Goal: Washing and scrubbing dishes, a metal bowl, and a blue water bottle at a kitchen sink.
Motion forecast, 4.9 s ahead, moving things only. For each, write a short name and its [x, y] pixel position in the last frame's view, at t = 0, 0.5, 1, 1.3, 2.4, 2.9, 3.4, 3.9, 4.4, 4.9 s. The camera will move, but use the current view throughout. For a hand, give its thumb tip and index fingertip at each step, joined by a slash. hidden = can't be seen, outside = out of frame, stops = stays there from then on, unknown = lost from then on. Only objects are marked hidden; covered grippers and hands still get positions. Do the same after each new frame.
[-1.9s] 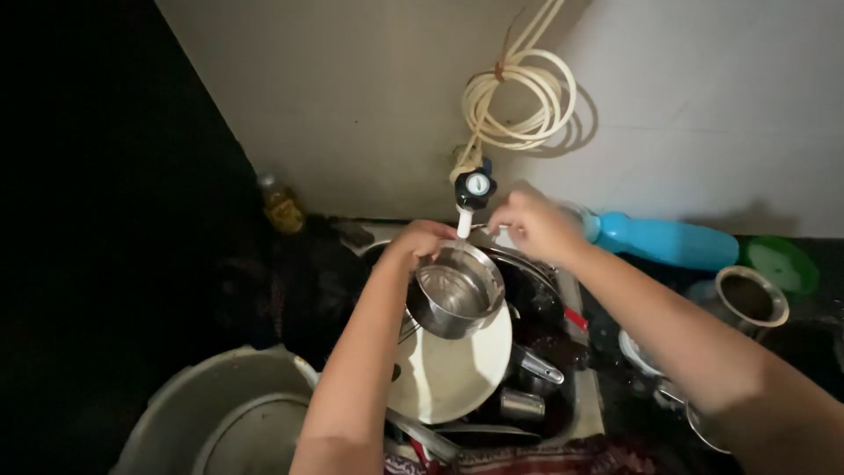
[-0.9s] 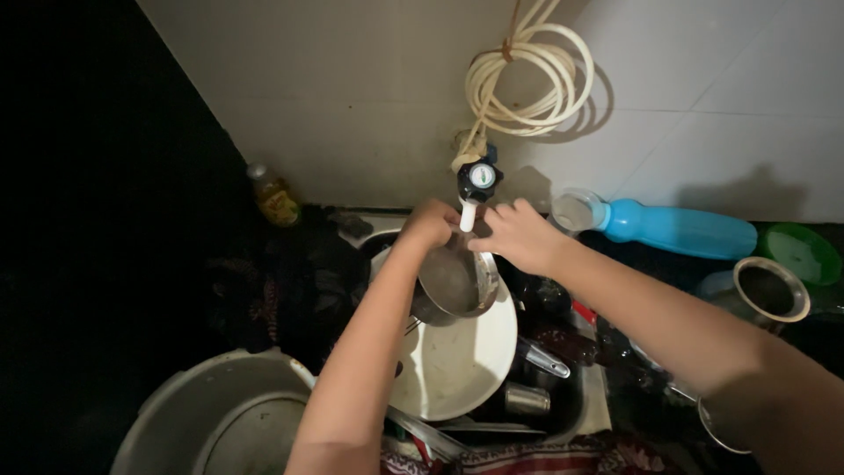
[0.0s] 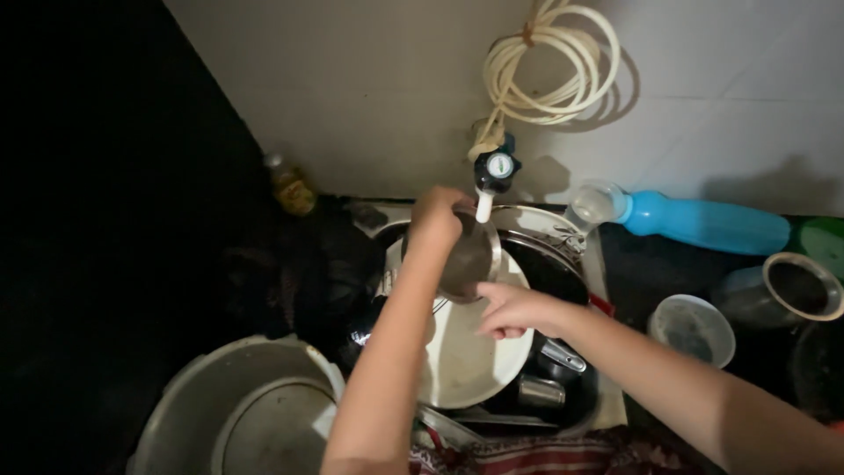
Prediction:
round steel bowl: [462, 257] [461, 261] [451, 269] [461, 272] [469, 280] [480, 279] [516, 256] [612, 305] [606, 397] [625, 393]
blue-grey scrub pad: [687, 335] [687, 335] [687, 335] [687, 335] [687, 335] [687, 335] [687, 335] [687, 335] [677, 308] hidden
left hand: [450, 215]/[472, 202] [446, 226]/[468, 204] [425, 253]/[446, 216] [451, 243]/[459, 218] [446, 253]/[467, 233] [461, 256]/[485, 233] [532, 270]/[545, 250] [573, 293]/[615, 255] [580, 372]/[588, 344] [604, 367]/[623, 341]
right hand: [497, 319]/[477, 281] [483, 294]/[480, 284] [470, 252]/[453, 254] [440, 259]/[431, 245] [515, 188]/[484, 172] [493, 197]/[524, 159] [775, 315]/[776, 284] [810, 349]/[803, 337] [671, 319]/[662, 294] [603, 403]/[587, 395]

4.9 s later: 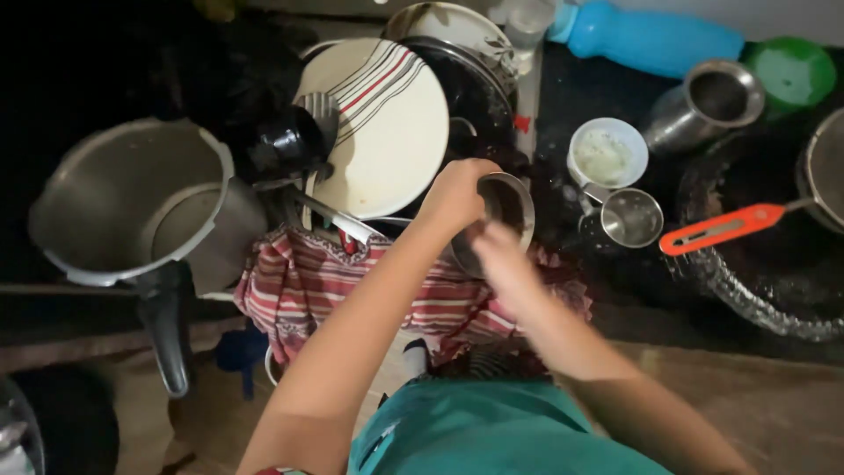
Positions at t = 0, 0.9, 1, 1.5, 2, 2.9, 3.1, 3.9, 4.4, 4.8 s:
round steel bowl: [493, 224] [486, 247] [490, 247] [470, 229] [473, 158] [397, 32] [392, 53] [384, 98] [382, 111] [385, 113]
left hand: [477, 199]/[500, 174] [492, 202]/[518, 198] [495, 202]/[519, 197] [475, 182]/[503, 178] [467, 106]/[502, 99] [344, 20]/outside [354, 55]/outside [356, 68]/[380, 44] [358, 69]/[381, 49] [359, 72]/[384, 52]
right hand: [472, 235]/[464, 231] [541, 272]/[512, 246] [543, 251]/[516, 233] [470, 293]/[459, 268] [445, 249]/[431, 194] [392, 120]/[391, 119] [369, 127]/[369, 116] [385, 154]/[384, 141] [370, 143]/[378, 133] [380, 123]/[377, 102]

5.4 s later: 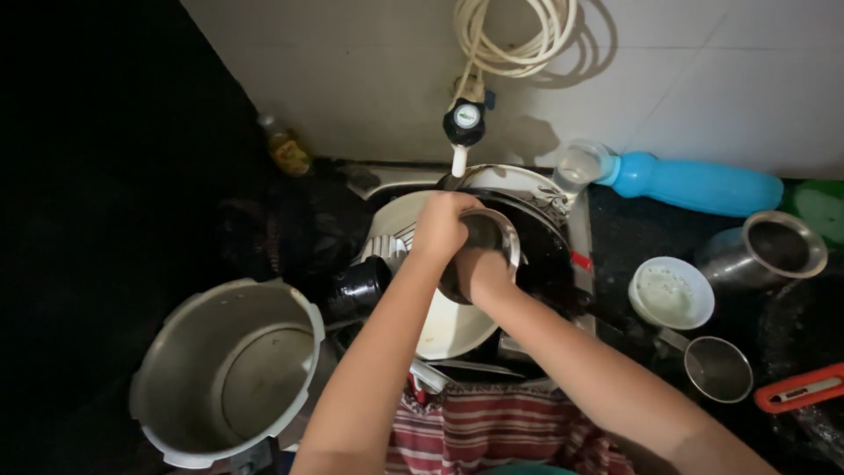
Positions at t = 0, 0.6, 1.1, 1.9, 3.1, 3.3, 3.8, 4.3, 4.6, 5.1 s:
round steel bowl: [477, 255] [473, 257] [473, 256] [472, 258] [473, 258] [473, 256] [461, 250] [476, 234] [488, 226] [497, 232]
blue-grey scrub pad: hidden hidden hidden hidden hidden hidden [468, 294] [472, 227] [541, 166] [508, 182]
left hand: [457, 223]/[481, 207] [457, 224]/[470, 207] [452, 222]/[470, 205] [448, 227]/[468, 207] [456, 227]/[474, 212] [458, 228]/[463, 211] [444, 222]/[453, 211] [466, 203]/[454, 224] [403, 178]/[440, 197] [466, 178]/[462, 216]
right hand: [454, 264]/[456, 253] [461, 270]/[444, 257] [438, 275]/[427, 268] [429, 255]/[422, 249] [483, 271]/[491, 260] [464, 290]/[475, 294] [480, 293]/[472, 287] [482, 239]/[482, 226] [521, 184]/[516, 174] [506, 194]/[502, 195]

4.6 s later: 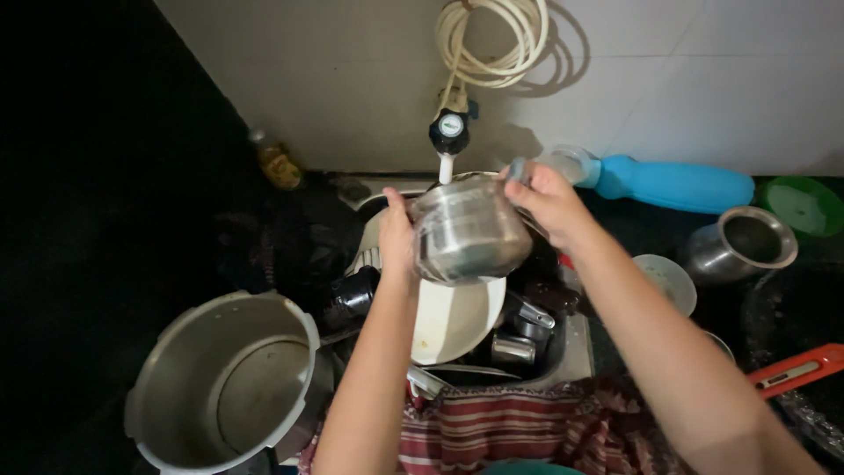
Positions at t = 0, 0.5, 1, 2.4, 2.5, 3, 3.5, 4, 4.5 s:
round steel bowl: [471, 232] [480, 237] [487, 187] [500, 263] [492, 274] [486, 257] [467, 256] stops
blue-grey scrub pad: [518, 173] [487, 189] hidden [542, 230] [530, 244] [481, 301] hidden hidden hidden
left hand: [387, 189]/[424, 206] [448, 187]/[446, 224] [385, 173]/[446, 150] [470, 212]/[492, 211] [469, 252]/[490, 225] [463, 232]/[464, 207] [442, 237]/[438, 213] [434, 249]/[451, 219] [431, 256]/[443, 220]
right hand: [500, 190]/[496, 182] [486, 200]/[483, 202] [531, 159]/[510, 158] [536, 233]/[529, 226] [526, 289]/[522, 274] [481, 321]/[482, 290] [457, 305]/[455, 291] [453, 285]/[439, 261] [463, 292]/[457, 289]

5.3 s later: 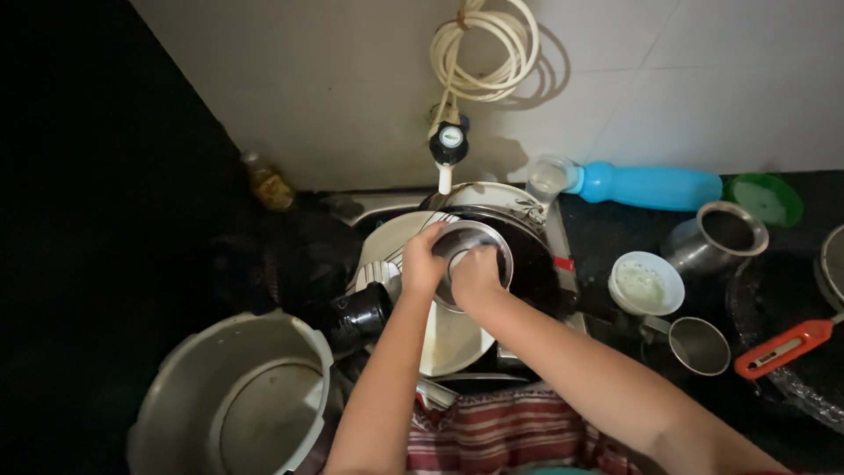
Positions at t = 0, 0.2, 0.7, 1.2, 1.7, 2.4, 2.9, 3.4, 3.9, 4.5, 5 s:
round steel bowl: [470, 265] [470, 263] [470, 261] [472, 263] [469, 256] [537, 250] [524, 247] [553, 237] [549, 261] [559, 272] [565, 264]
blue-grey scrub pad: hidden hidden [460, 251] [460, 243] [462, 291] [575, 172] [591, 213] [610, 259] [550, 221] hidden hidden
left hand: [434, 255]/[447, 224] [435, 254]/[447, 223] [439, 249]/[446, 221] [439, 251]/[450, 222] [430, 240]/[443, 219] [498, 225]/[513, 221] [463, 204]/[507, 202] [490, 224]/[524, 217] [524, 222]/[537, 215] [535, 237]/[554, 249] [581, 266]/[581, 253]
right hand: [465, 283]/[470, 274] [464, 291]/[465, 286] [458, 272]/[468, 263] [462, 275]/[465, 256] [464, 319]/[480, 296] [562, 169]/[558, 159] [502, 243]/[499, 218] [577, 276]/[610, 238] [540, 231]/[538, 212] [558, 225]/[555, 211] [569, 225]/[558, 194]

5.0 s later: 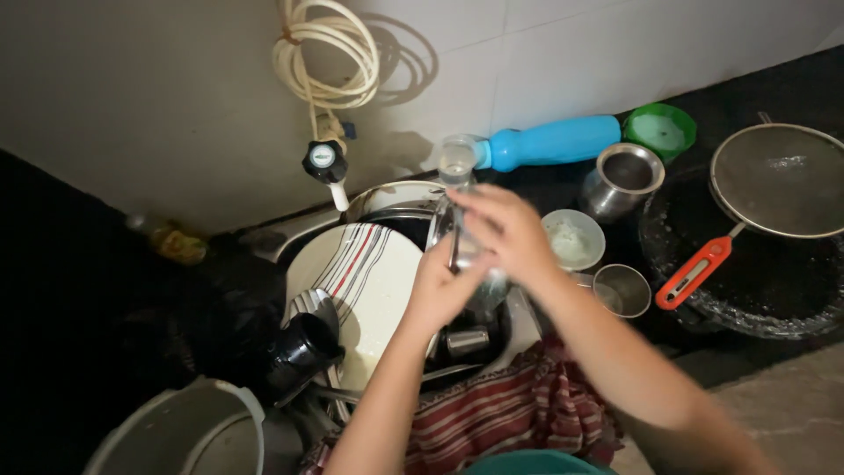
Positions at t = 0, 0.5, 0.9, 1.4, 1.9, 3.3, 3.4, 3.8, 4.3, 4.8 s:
round steel bowl: [477, 259] [498, 210] [502, 231] [538, 199] [523, 191] [529, 202] stops
blue-grey scrub pad: hidden hidden [539, 207] [623, 197] [707, 187] [659, 191] [618, 204] [578, 268] [602, 265] [544, 274]
clear plastic cup: [456, 160] [456, 160] [456, 160] [456, 160] [456, 160] [456, 160] [456, 160] [459, 161] [452, 145] [417, 286]
left hand: [490, 259]/[491, 243] [536, 256]/[517, 222] [543, 277]/[528, 235] [574, 259]/[554, 238] [530, 240]/[534, 223] [437, 249]/[420, 232] [423, 251]/[405, 239] [481, 186]/[435, 143] [472, 161]/[400, 127] [406, 246]/[389, 261]
right hand: [471, 220]/[456, 190] [523, 224]/[502, 217] [559, 194]/[536, 177] [556, 212]/[528, 214] [757, 159]/[696, 159] [685, 172]/[651, 165] [632, 187]/[608, 178] [589, 259]/[567, 244] [610, 259]/[588, 245] [554, 258]/[527, 250]

